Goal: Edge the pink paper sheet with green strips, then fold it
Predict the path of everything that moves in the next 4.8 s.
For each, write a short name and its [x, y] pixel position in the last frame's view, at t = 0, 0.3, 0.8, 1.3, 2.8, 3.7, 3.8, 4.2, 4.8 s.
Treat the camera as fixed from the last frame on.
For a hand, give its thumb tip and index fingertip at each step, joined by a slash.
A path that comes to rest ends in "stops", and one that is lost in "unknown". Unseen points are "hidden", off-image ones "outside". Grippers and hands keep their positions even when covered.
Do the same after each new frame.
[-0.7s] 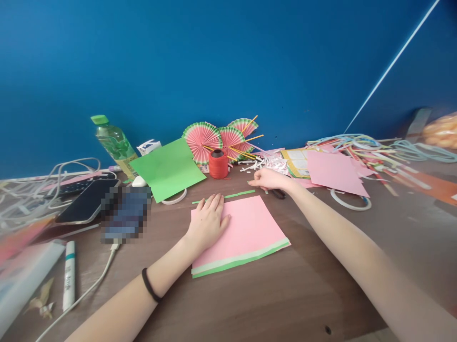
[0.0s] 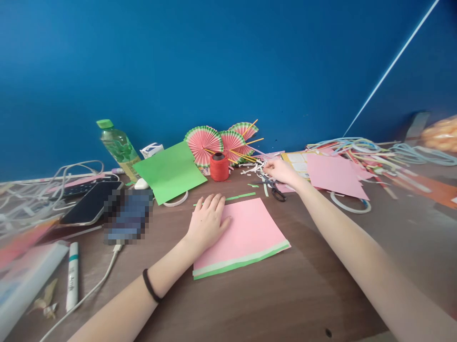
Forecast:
black-handled scissors: [275, 190] [275, 190] [275, 190] [275, 190] [263, 168] [253, 161] [251, 161] [241, 163] [224, 184]
white tape roll: [176, 198] [176, 198] [183, 195] [180, 190] [201, 180] [208, 187] [210, 187] [208, 185] [211, 193]
left hand: [228, 216]/[225, 199] [209, 205]/[212, 201] [181, 199]/[181, 200] [174, 186]/[177, 191] [203, 184]/[202, 184] [211, 198]/[216, 183] [212, 195]/[216, 184] [213, 191]/[210, 184] [219, 194]/[218, 189]
right hand: [267, 171]/[266, 174] [275, 174]/[270, 174] [272, 174]/[269, 175] [276, 174]/[277, 178] [270, 166]/[261, 159] [249, 169]/[244, 167] [248, 168]/[241, 164] [244, 171]/[239, 158] [223, 197]/[216, 178]

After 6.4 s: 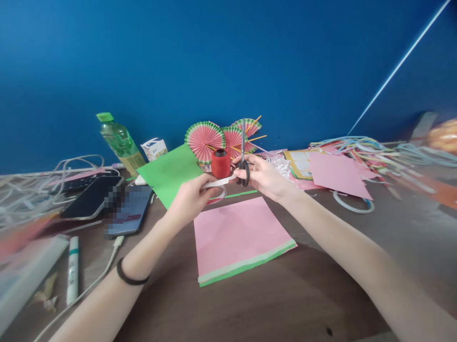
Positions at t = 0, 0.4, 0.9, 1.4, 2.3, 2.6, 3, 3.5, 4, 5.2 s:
black-handled scissors: [243, 164] [243, 174] [226, 219] [255, 194] [255, 190] stops
white tape roll: [216, 189] [205, 186] [186, 181] [201, 187] [207, 189] [207, 190] [207, 190] [207, 190] [207, 190] [205, 184]
left hand: [218, 190]/[219, 186] [209, 183]/[210, 182] [190, 175]/[189, 174] [207, 186]/[206, 185] [213, 189]/[214, 185] [213, 189]/[215, 185] [214, 189]/[215, 186] [214, 188]/[214, 186] [214, 189]/[214, 186] [207, 184]/[208, 184]
right hand: [234, 172]/[236, 163] [234, 176]/[238, 169] [242, 226]/[225, 222] [252, 203]/[241, 203] [255, 198]/[245, 200] [254, 198]/[243, 199] [256, 196]/[243, 198] [253, 195]/[244, 197] [254, 197]/[243, 197] [249, 197]/[252, 195]

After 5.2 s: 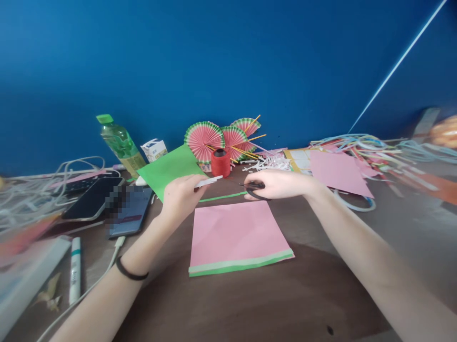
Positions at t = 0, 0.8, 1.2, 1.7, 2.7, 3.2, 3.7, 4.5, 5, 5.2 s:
black-handled scissors: [253, 188] [281, 180] [281, 181] [280, 181] [276, 178] stops
white tape roll: [204, 184] [218, 187] [211, 192] [213, 192] [216, 192] [214, 188] [212, 187] [212, 186] stops
left hand: [207, 184]/[207, 184] [212, 190]/[215, 183] [207, 184]/[215, 183] [215, 187]/[215, 185] [224, 195]/[220, 186] [221, 196]/[219, 183] [221, 191]/[217, 180] [220, 190]/[220, 177] [223, 194]/[221, 173] [222, 191]/[217, 168]
right hand: [248, 197]/[252, 195] [287, 184]/[280, 180] [287, 185]/[281, 180] [275, 167]/[270, 169] [227, 193]/[223, 187] [225, 196]/[221, 192] [224, 197]/[222, 194] [222, 197]/[220, 193] stops

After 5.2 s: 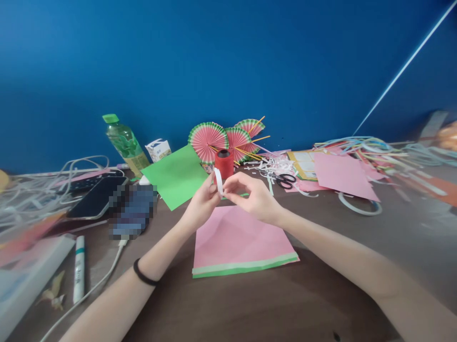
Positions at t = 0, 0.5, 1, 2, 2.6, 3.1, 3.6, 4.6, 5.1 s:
white tape roll: [218, 183] [219, 186] [232, 200] [229, 196] [234, 200] [193, 185] [173, 193] [179, 197] [179, 197]
short white tape piece: hidden hidden [234, 184] [235, 181] [242, 196] [240, 181] [231, 185] [226, 189] [224, 199]
left hand: [227, 192]/[221, 169] [225, 190]/[224, 174] [228, 195]/[238, 184] [227, 192]/[232, 178] [231, 196]/[241, 183] [196, 189]/[201, 178] [205, 188]/[208, 190] [223, 193]/[217, 203] [226, 192]/[222, 197]
right hand: [229, 196]/[225, 191] [227, 198]/[224, 195] [241, 175]/[239, 166] [243, 173]/[242, 160] [244, 175]/[237, 163] [249, 166]/[248, 157] [240, 174]/[242, 169] [234, 183]/[236, 182] [229, 189]/[231, 188]

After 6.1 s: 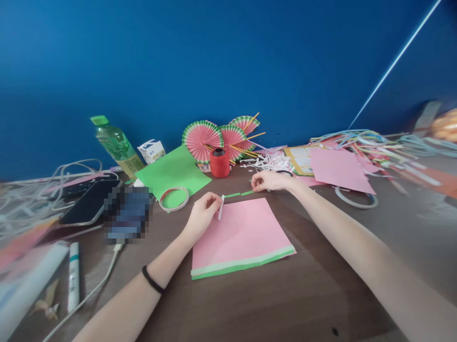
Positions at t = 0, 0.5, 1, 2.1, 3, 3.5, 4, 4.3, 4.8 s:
short green paper strip: [248, 193] [241, 187] [229, 216] [230, 218] [231, 219] [230, 219] [230, 218] [230, 217] [225, 204]
short white tape piece: [221, 208] [222, 208] [223, 214] [227, 222] [227, 222] [227, 224] [228, 222] [228, 221] [227, 208]
left hand: [222, 200]/[220, 205] [224, 201]/[221, 206] [227, 205]/[224, 210] [232, 211]/[229, 216] [233, 211]/[231, 216] [233, 211]/[231, 217] [231, 214]/[230, 216] [232, 213]/[230, 216] [225, 203]/[224, 206]
right hand: [254, 191]/[255, 190] [247, 185]/[249, 184] [237, 207]/[230, 209] [236, 206]/[234, 203] [235, 206]/[233, 202] [234, 209]/[233, 204] [237, 206]/[233, 201] [235, 204]/[232, 200] [224, 186]/[227, 195]

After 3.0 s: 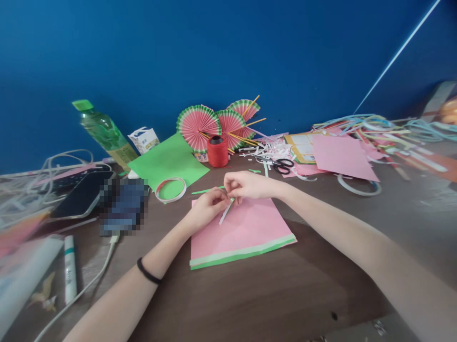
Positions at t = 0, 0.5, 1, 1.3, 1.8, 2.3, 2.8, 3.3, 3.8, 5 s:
short green paper strip: [228, 209] [227, 209] [228, 208] [227, 207] [223, 193] [222, 190] [223, 193] [224, 193] [225, 191] [226, 187]
short white tape piece: [225, 213] [224, 214] [226, 213] [226, 211] [225, 198] [223, 195] [223, 198] [224, 197] [224, 195] [226, 190]
left hand: [230, 201]/[229, 207] [231, 201]/[228, 207] [229, 204]/[228, 206] [230, 203]/[228, 206] [222, 193]/[222, 196] [219, 192]/[219, 195] [220, 192]/[219, 197] [220, 194]/[221, 197] [220, 196]/[223, 199] [222, 199]/[221, 196]
right hand: [233, 196]/[230, 192] [232, 199]/[230, 193] [235, 196]/[231, 191] [233, 194]/[230, 189] [220, 175]/[224, 185] [224, 187]/[223, 189] [225, 189]/[225, 191] [224, 187]/[226, 191] [225, 186]/[225, 189] [225, 183]/[226, 188]

